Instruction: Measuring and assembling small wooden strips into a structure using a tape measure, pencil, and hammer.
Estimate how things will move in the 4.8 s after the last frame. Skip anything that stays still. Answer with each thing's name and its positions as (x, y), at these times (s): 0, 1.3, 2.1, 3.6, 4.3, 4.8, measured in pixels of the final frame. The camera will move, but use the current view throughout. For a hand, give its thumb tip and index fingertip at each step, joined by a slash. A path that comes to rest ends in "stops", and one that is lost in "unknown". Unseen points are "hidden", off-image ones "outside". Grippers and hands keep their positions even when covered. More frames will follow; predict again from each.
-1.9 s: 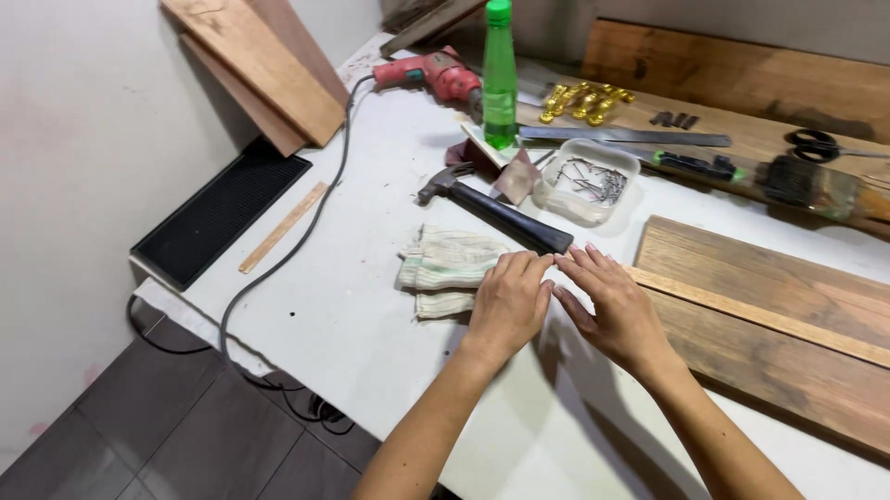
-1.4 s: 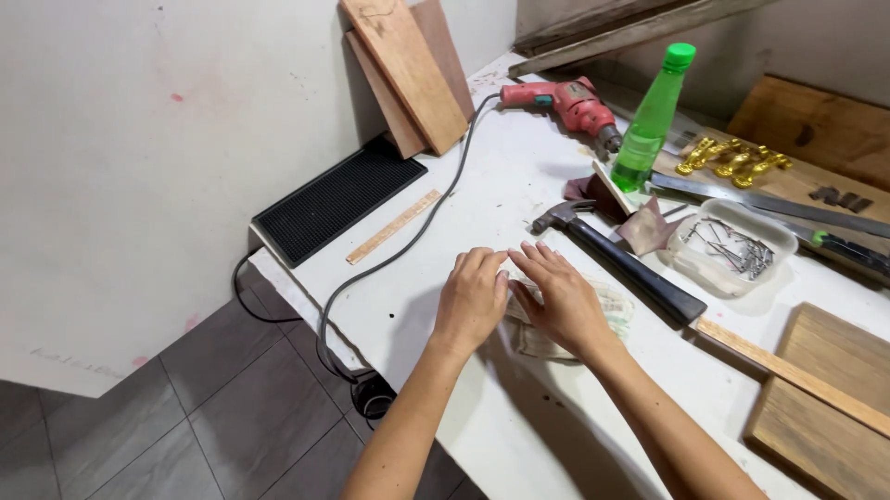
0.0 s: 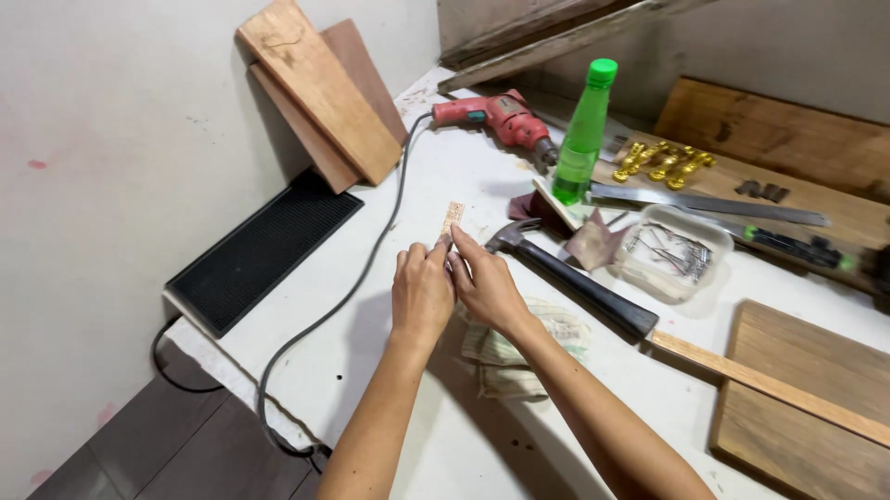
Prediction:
long thin wooden strip: (814, 404) (814, 404) (822, 433) (849, 418) (850, 419) (845, 409)
shorter thin wooden strip: (441, 261) outside outside outside stops
left hand: (443, 268)/(445, 242) outside outside/(881, 472) outside outside outside
right hand: (452, 256)/(451, 223) outside outside outside outside outside

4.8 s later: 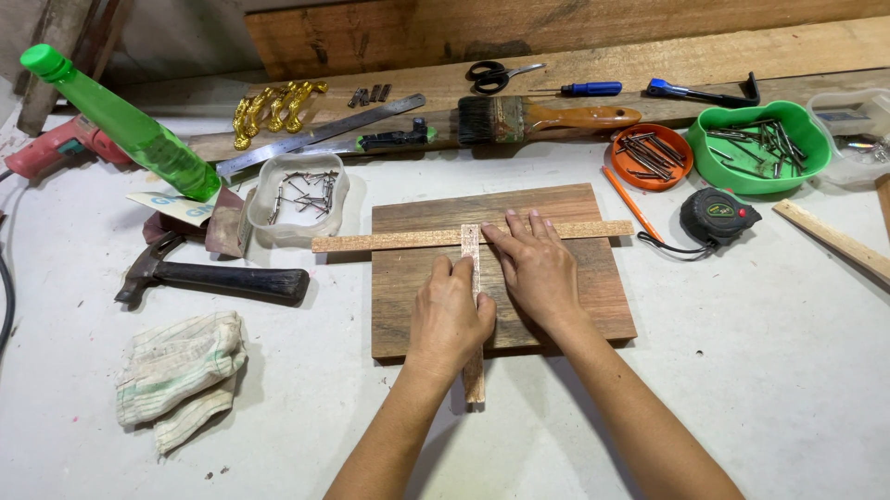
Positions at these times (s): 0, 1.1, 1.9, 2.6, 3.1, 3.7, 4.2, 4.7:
left hand: (479, 299)/(465, 263) (574, 284)/(576, 254) (486, 304)/(482, 277) (291, 295)/(288, 269) (221, 184)/(234, 173) (266, 184)/(271, 179) (260, 189)/(270, 185) (272, 188)/(288, 176)
right hand: (498, 252)/(485, 227) (584, 272)/(583, 237) (500, 298)/(492, 263) (315, 281)/(302, 256) (286, 183)/(264, 179) (305, 168)/(289, 174) (320, 173)/(294, 175) (312, 170)/(305, 172)

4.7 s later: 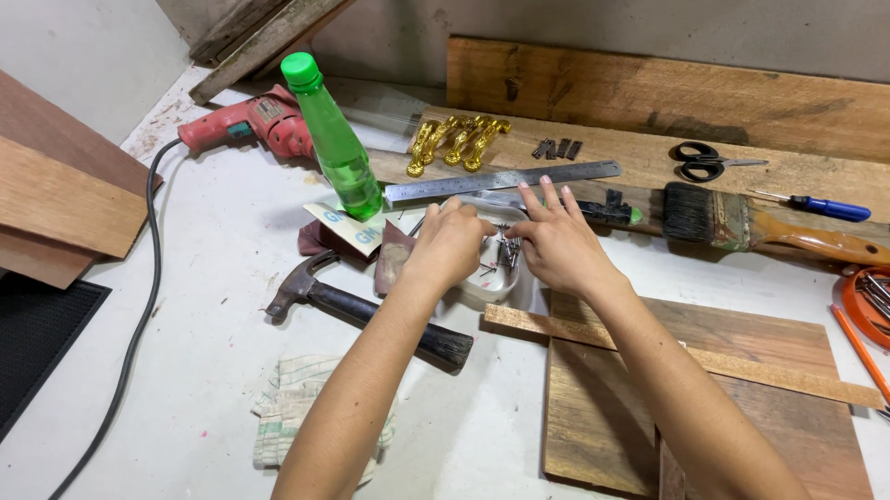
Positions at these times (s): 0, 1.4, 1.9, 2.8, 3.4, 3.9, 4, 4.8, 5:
claw hammer with black handle: (366, 312) (366, 312) (366, 312) (366, 312) (365, 312) (365, 312) (366, 312) (531, 397) (560, 411)
small metal nail: hidden hidden hidden (388, 314) hidden hidden hidden (644, 426) (698, 440)
left hand: (470, 246)/(490, 236) (481, 235)/(484, 230) (476, 238)/(472, 230) (385, 309)/(375, 303) (347, 311)/(291, 308) (340, 309)/(277, 310) (339, 310)/(267, 308) (624, 401)/(584, 361) (685, 422)/(639, 387)
right hand: (527, 241)/(511, 238) (520, 244)/(510, 235) (504, 247)/(493, 229) (415, 327)/(398, 320) (371, 326)/(367, 317) (363, 330)/(364, 321) (365, 337)/(368, 327) (657, 435)/(660, 421) (710, 450)/(710, 440)

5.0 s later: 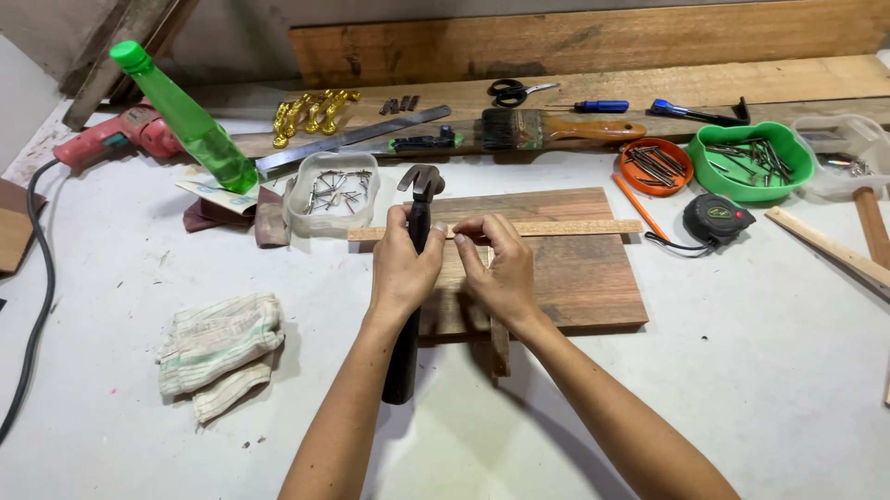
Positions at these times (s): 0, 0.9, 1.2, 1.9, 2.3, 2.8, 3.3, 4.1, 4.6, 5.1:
claw hammer with black handle: (409, 282) (451, 280) (454, 281) (453, 287) (450, 287) stops
small metal nail: (451, 233) (517, 220) (509, 222) (504, 217) (498, 218) (504, 213) (505, 215) stops
left hand: (442, 225)/(417, 216) (484, 239)/(474, 225) (487, 239)/(478, 225) (487, 250)/(477, 236) (487, 243)/(478, 233) (485, 245)/(477, 230) (491, 242)/(479, 232) (485, 250)/(478, 234) stops
right hand: (458, 237)/(459, 231) (523, 219)/(520, 213) (516, 221)/(514, 216) (511, 216)/(509, 212) (506, 222)/(504, 215) (513, 213)/(514, 209) (516, 210)/(515, 206) (511, 219)/(511, 213) stops

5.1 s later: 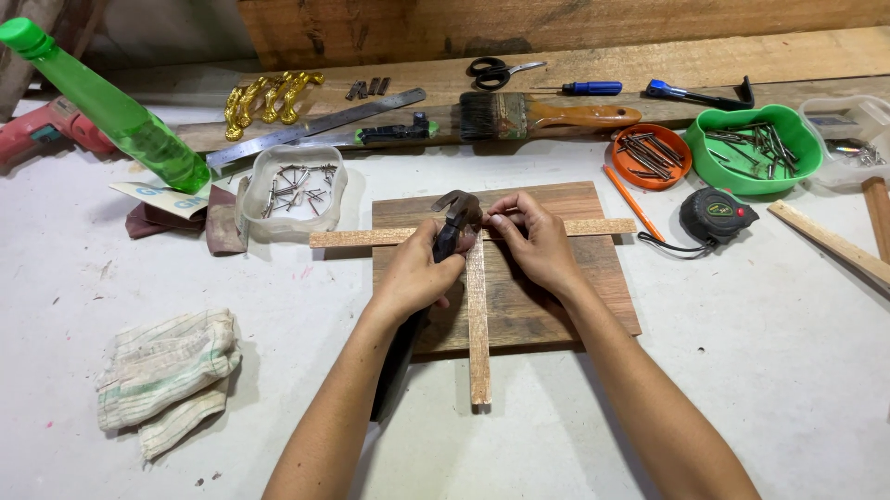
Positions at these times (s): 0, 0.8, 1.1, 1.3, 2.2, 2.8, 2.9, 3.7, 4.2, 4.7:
left hand: (459, 259)/(452, 239) (456, 257)/(452, 239) (462, 251)/(452, 241) (464, 248)/(454, 238) (458, 255)/(454, 238) (456, 257)/(450, 238) (455, 256)/(451, 237) (459, 253)/(454, 239) (457, 255)/(453, 235) (456, 241)/(444, 224)

